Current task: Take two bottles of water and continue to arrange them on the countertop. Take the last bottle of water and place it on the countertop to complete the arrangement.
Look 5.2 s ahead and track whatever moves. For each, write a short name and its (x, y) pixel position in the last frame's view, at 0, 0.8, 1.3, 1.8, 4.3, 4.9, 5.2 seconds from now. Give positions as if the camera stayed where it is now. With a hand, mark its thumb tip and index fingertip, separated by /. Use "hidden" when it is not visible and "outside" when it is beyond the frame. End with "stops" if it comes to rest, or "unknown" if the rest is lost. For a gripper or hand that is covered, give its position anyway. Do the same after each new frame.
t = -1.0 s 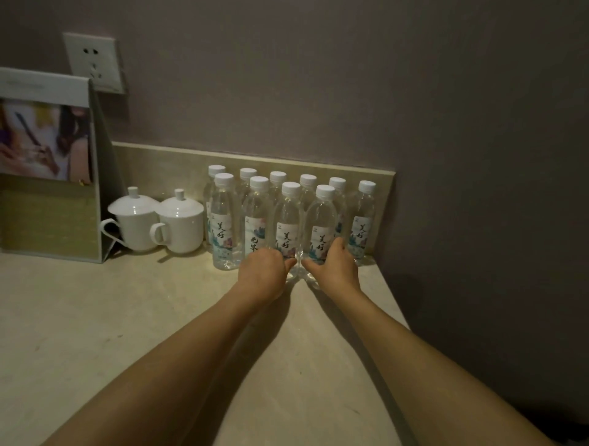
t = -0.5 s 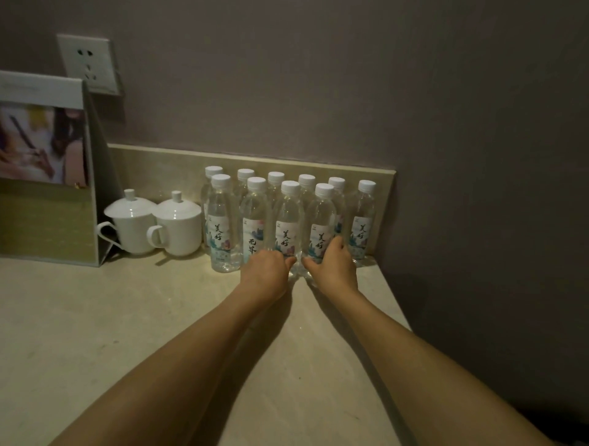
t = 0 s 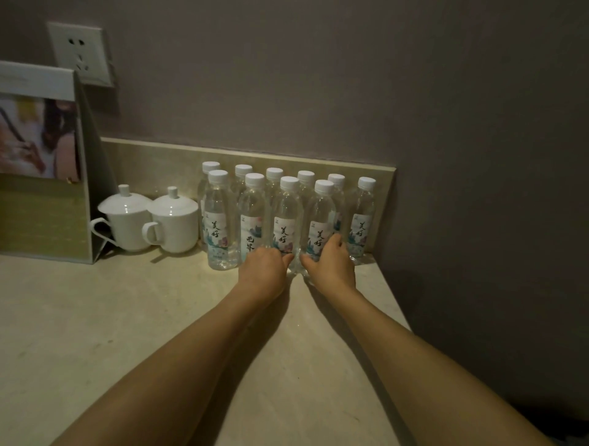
left hand: (290, 250)/(273, 260) (286, 261)/(282, 264) (343, 273)/(338, 288) outside outside outside outside
right hand: (302, 253)/(330, 238) (308, 260)/(332, 249) (381, 272)/(380, 271) outside outside outside outside

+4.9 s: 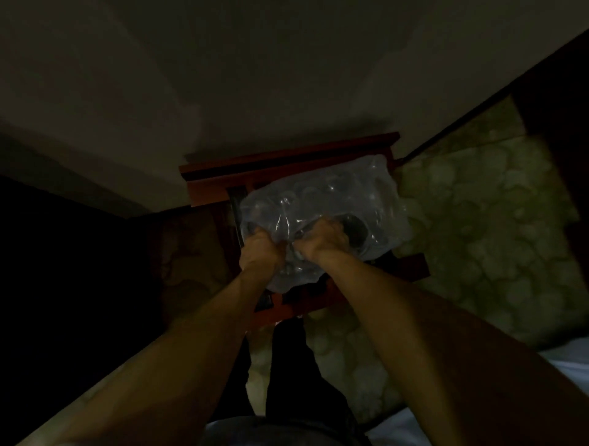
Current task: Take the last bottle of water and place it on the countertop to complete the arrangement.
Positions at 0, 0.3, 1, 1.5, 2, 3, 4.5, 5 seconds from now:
clear water bottle with white cap: (308, 245) (325, 237) (280, 86) hidden hidden hidden hidden hidden
torn clear plastic bottle-pack wrap: (324, 213) (318, 217) (294, 234) (294, 234) (294, 234) hidden hidden hidden
left hand: (284, 240)/(264, 237) (282, 249)/(274, 252) (300, 60)/(326, 99) unknown
right hand: (292, 239)/(309, 233) (307, 226)/(332, 224) (339, 60)/(329, 112) unknown

